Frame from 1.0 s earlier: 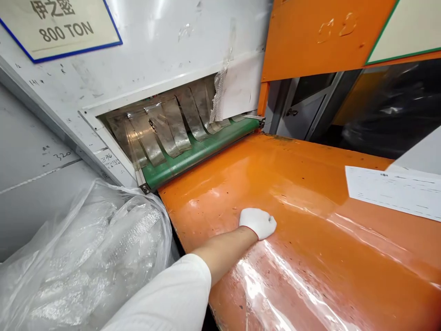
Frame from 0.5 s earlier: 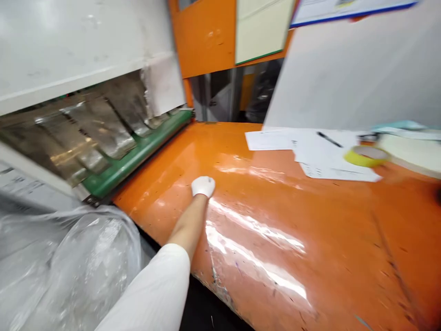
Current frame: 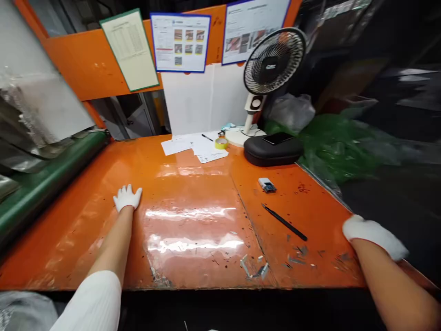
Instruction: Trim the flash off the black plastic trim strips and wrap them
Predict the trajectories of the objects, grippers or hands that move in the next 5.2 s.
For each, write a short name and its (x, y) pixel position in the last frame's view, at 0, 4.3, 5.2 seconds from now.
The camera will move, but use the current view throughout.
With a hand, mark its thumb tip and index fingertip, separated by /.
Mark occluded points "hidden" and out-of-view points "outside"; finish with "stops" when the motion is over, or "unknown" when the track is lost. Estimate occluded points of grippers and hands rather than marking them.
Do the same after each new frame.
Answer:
black utility knife: (285, 222) (282, 225) (191, 216)
left hand: (140, 187)/(131, 185) (135, 206)/(133, 207) (57, 213)/(65, 210)
right hand: (364, 214)/(371, 231) (273, 235)/(275, 227) (191, 222)/(192, 222)

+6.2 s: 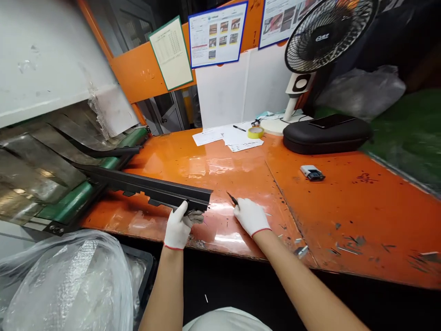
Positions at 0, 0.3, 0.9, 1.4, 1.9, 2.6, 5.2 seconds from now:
black utility knife: (236, 202) (259, 235) (239, 252) hidden hidden hidden hidden
long black plastic trim strip: (111, 173) (142, 186) (139, 201) (152, 200) (146, 198) (147, 200) (217, 200)
right hand: (240, 206)/(237, 208) (257, 228)/(252, 226) (238, 234)/(226, 235) (249, 239)/(236, 239) (245, 238)/(233, 239) (244, 243)/(233, 244) unknown

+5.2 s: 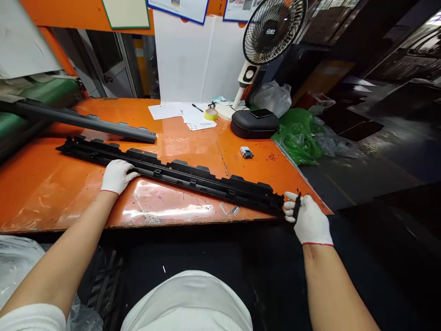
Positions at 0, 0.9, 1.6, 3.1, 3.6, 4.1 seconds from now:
black utility knife: hidden (234, 215) (233, 212) (222, 194) (209, 221) (204, 217)
long black plastic trim strip: (176, 175) (177, 184) (177, 185) (178, 186) stops
left hand: (141, 172)/(136, 174) (173, 191)/(165, 194) (173, 191)/(165, 194) (172, 194)/(164, 197) stops

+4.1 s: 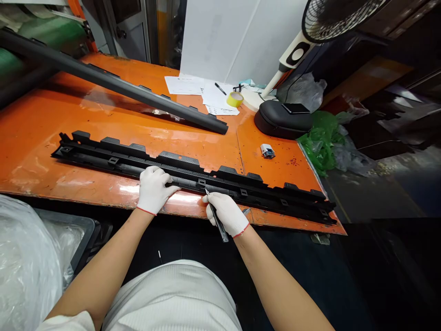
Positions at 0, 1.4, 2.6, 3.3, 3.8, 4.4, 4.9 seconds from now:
black utility knife: (217, 218) (223, 224) (212, 198) (207, 191) (215, 187) (222, 193) (264, 197)
long black plastic trim strip: (189, 179) (191, 178) (191, 179) (192, 179) (191, 177) (212, 180) (252, 187)
left hand: (178, 185)/(170, 185) (178, 186)/(170, 186) (178, 186)/(170, 186) (178, 186)/(169, 186) (178, 186)/(169, 186) (156, 171)/(151, 165) (143, 169)/(140, 163)
right hand: (207, 198)/(203, 202) (205, 205)/(199, 212) (210, 198)/(204, 190) (205, 189)/(203, 192) (206, 185)/(205, 186) (217, 193)/(218, 192) (261, 200)/(259, 196)

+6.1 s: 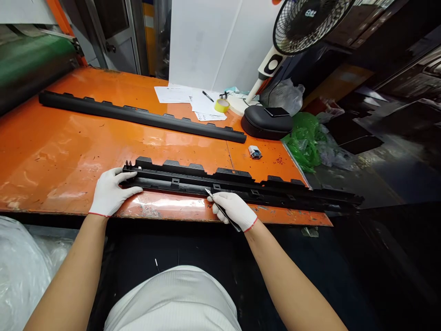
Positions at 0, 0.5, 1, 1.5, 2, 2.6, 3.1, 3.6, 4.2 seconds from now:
black utility knife: (223, 210) (221, 205) (219, 197) (217, 197) (216, 197) (216, 197) (211, 194) (204, 189) (195, 214)
right hand: (212, 196)/(208, 202) (217, 204)/(208, 202) (221, 197)/(212, 190) (218, 197)/(210, 189) (219, 197)/(210, 190) (217, 197)/(209, 190) (206, 193)/(204, 190) (198, 188)/(198, 191) (185, 201)/(181, 206)

